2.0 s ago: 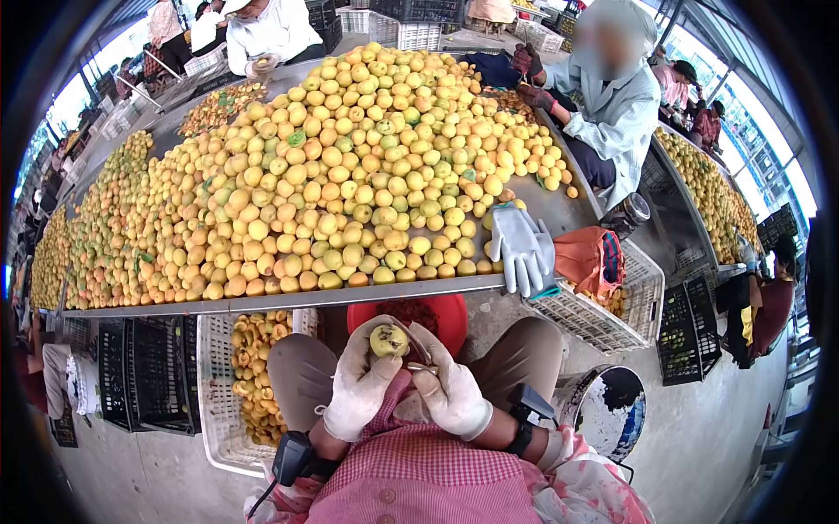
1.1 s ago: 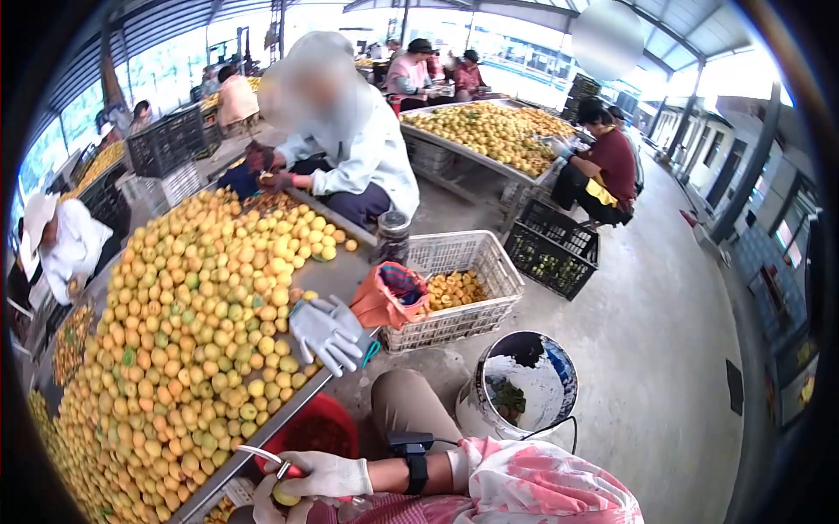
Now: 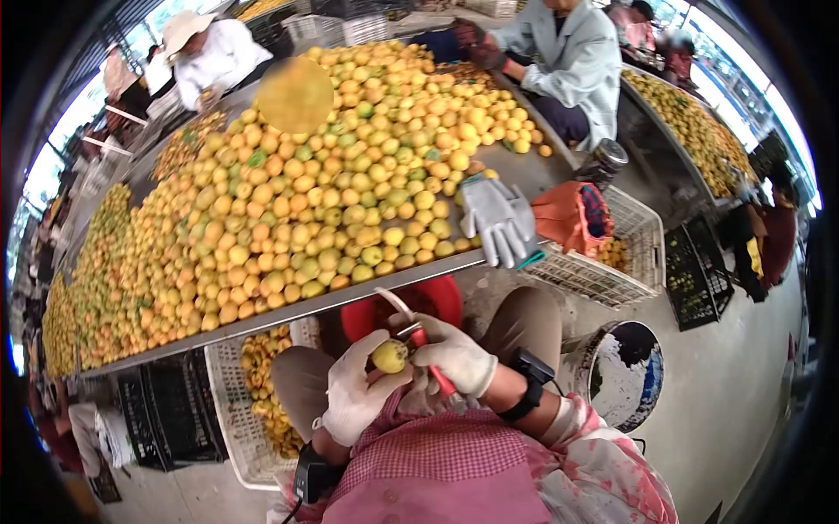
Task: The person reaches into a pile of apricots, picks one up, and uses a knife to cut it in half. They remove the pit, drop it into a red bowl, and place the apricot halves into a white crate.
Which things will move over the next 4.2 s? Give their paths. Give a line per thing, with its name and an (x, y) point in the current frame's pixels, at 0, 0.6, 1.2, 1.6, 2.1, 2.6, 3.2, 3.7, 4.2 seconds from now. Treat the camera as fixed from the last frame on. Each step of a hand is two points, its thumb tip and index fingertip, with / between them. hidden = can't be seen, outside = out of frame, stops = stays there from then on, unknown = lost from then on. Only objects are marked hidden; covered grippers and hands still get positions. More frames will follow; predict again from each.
red-handled curved knife: (418, 337) (417, 344) (402, 363) (407, 364) (434, 363) (443, 371) (447, 365) (502, 374) (603, 394)
blemished yellow-green apricot: (389, 356) (353, 345) (348, 344) (367, 347) (411, 346) (427, 361) (439, 361) (502, 367) (602, 383)
left hand: (406, 375)/(384, 336) (360, 360)/(349, 323) (351, 359)/(347, 321) (378, 362)/(370, 328) (422, 362)/(408, 327) (433, 372)/(429, 347) (437, 363)/(450, 357) (505, 381)/(509, 365) (609, 399)/(598, 379)
right hand: (418, 359)/(396, 323) (416, 357)/(405, 366) (401, 378)/(408, 368) (405, 379)/(416, 362) (433, 381)/(445, 362) (457, 385)/(460, 361) (461, 377)/(466, 357) (510, 387)/(520, 339) (594, 406)/(615, 373)

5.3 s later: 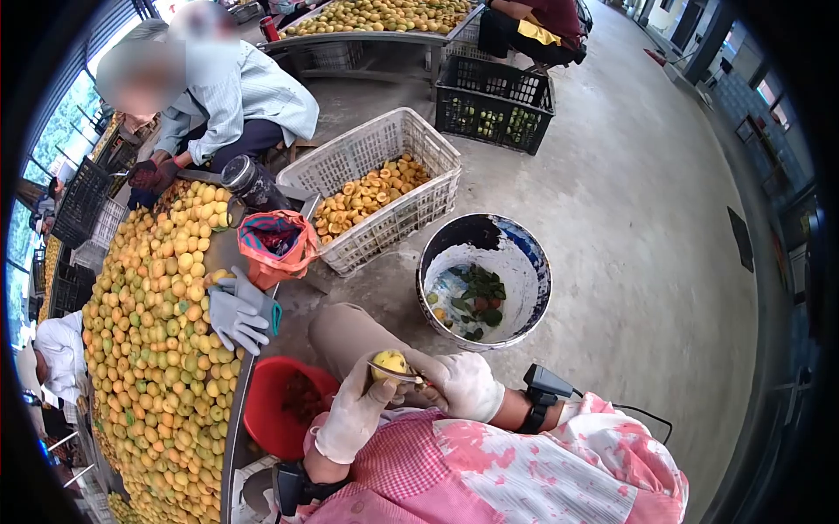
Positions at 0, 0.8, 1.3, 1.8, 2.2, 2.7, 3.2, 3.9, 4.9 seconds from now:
red-handled curved knife: (409, 377) (401, 343) (272, 433) (249, 468) (247, 476) (246, 479) (251, 481) (256, 478) (243, 475)
blemished yellow-green apricot: (388, 367) (328, 389) (254, 453) (230, 488) (224, 494) (225, 494) (227, 493) (236, 491) (223, 485)
left hand: (393, 378)/(398, 358) (340, 405)/(328, 370) (259, 463)/(252, 434) (229, 498)/(227, 469) (216, 506)/(223, 480) (220, 503)/(223, 481) (225, 502)/(222, 477) (245, 496)/(232, 479) (215, 493)/(218, 468)
right hand: (421, 389)/(407, 348) (405, 358)/(394, 352) (278, 447)/(286, 440) (251, 480)/(260, 468) (251, 488)/(258, 473) (249, 489)/(254, 477) (255, 494)/(260, 479) (264, 489)/(260, 471) (250, 488)/(245, 469)

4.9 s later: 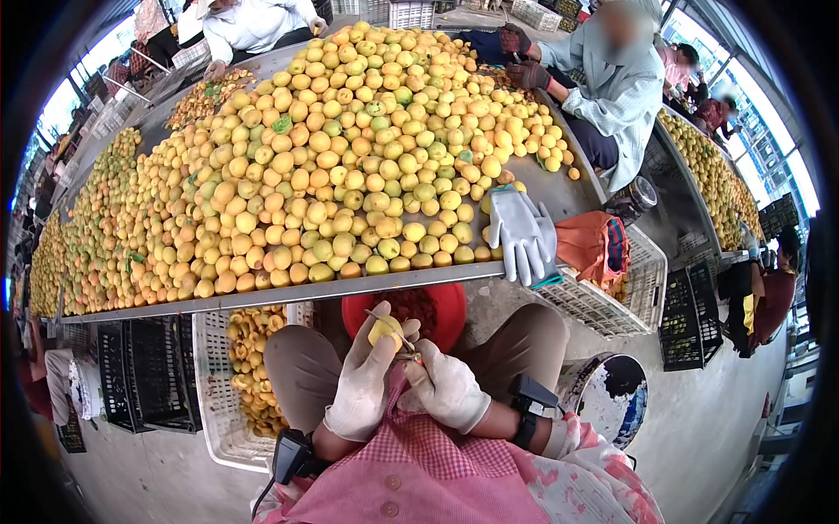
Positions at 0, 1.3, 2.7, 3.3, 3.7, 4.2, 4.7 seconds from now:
red-handled curved knife: (408, 346) (399, 354) (403, 357) (414, 368) (414, 376) (416, 380) (417, 393)
blemished yellow-green apricot: (385, 334) (373, 335) (384, 340) (394, 349) (396, 361) (401, 372) (403, 387)
left hand: (376, 334)/(393, 310) (362, 335)/(377, 316) (373, 342)/(386, 327) (396, 357)/(392, 340) (398, 371)/(396, 352) (408, 380)/(401, 362) (410, 395)/(405, 373)
right hand: (405, 367)/(413, 343) (394, 373)/(399, 356) (403, 374)/(412, 355) (400, 382)/(401, 324) (401, 395)/(392, 339) (405, 398)/(382, 351) (407, 419)/(381, 379)

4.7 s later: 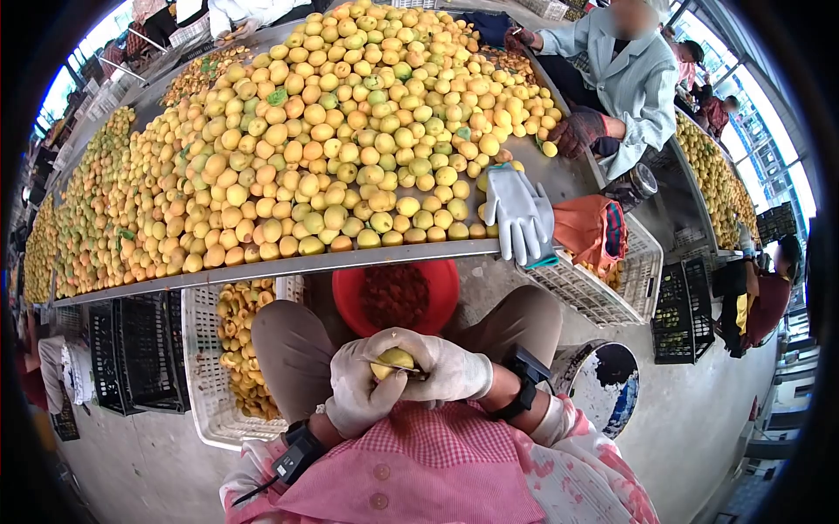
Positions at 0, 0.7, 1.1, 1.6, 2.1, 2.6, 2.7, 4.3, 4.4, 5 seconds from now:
red-handled curved knife: (406, 371) (471, 308) (510, 297) (511, 312) (518, 271) (446, 306) (415, 344) (413, 375) (409, 383) (434, 302)
blemished yellow-green apricot: (392, 364) (372, 332) (383, 341) (397, 349) (407, 361) (403, 375) hidden hidden hidden (366, 336)
left hand: (399, 373)/(394, 349) (394, 347)/(383, 310) (409, 360)/(402, 323) (429, 361)/(412, 329) (396, 351)/(418, 337) (392, 357)/(404, 347) (391, 355)/(399, 342) (401, 370)/(410, 360) (400, 337)/(397, 327) (351, 335)/(362, 315)
right hand: (396, 398)/(369, 355) (441, 316)/(433, 318) (467, 296)/(482, 330) (454, 300)/(448, 313) (468, 269)/(475, 313) (387, 316)/(404, 336) (361, 359)/(379, 363) (363, 389)/(391, 384) (360, 395)/(388, 387) (396, 310)/(400, 312)

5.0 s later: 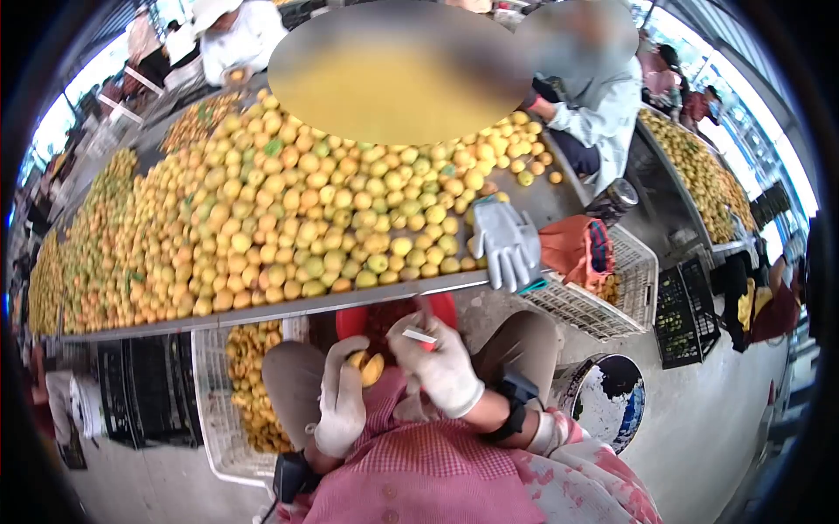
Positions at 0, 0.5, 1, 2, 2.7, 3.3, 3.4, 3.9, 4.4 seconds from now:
red-handled curved knife: (425, 333) (397, 344) (383, 349) (259, 338) (369, 355) (390, 340) (390, 332) (394, 314) (394, 330)
blemished yellow-green apricot: (367, 367) (346, 356) (326, 346) (242, 406) (342, 403) (367, 416) (369, 416) stops
left hand: (353, 366)/(362, 348) (391, 370)/(379, 337) (310, 333)/(346, 332) (228, 396)/(245, 390) (342, 400)/(347, 379) (379, 418)/(377, 396) (382, 421)/(382, 401) (376, 412)/(373, 379) (385, 409)/(388, 386)
right hand: (392, 342)/(395, 343) (381, 363)/(374, 348) (360, 365)/(358, 349) (242, 355)/(239, 344) (312, 371)/(317, 377) (352, 350)/(365, 370) (354, 342)/(370, 372) (362, 319)/(375, 353) (356, 337)/(369, 368)

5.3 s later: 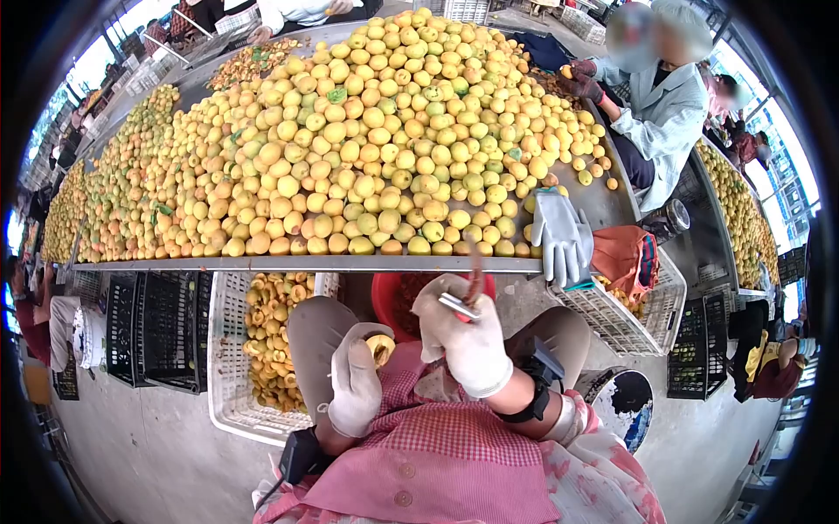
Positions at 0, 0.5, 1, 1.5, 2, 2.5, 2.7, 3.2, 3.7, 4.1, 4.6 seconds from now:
red-handled curved knife: (469, 301) (392, 326) (437, 249) (374, 152) (332, 138) (338, 167) (373, 153) (415, 252) (464, 223) (444, 276) (482, 299)
blemished yellow-green apricot: (379, 350) (356, 328) hidden hidden hidden hidden hidden hidden hidden hidden hidden
orange-yellow apricot: hidden hidden hidden hidden hidden hidden hidden (383, 277) (379, 277) (420, 299) (437, 322)
left hand: (361, 336)/(386, 335) (333, 315)/(357, 314) (255, 315)/(256, 314) (300, 298)/(300, 296) (301, 288)/(299, 288) (304, 291)/(302, 291) (303, 298)/(301, 298) (377, 311)/(355, 264) (390, 292)/(370, 255) (429, 317)/(414, 266) (438, 340)/(439, 299)
right hand: (423, 299)/(416, 308) (374, 344)/(373, 318) (425, 260)/(429, 264) (368, 166)/(373, 152) (335, 143)/(333, 124) (337, 180)/(334, 152) (358, 170)/(368, 145) (394, 254)/(387, 250) (445, 230)/(462, 214) (427, 286)/(423, 289) (461, 309)/(449, 311)

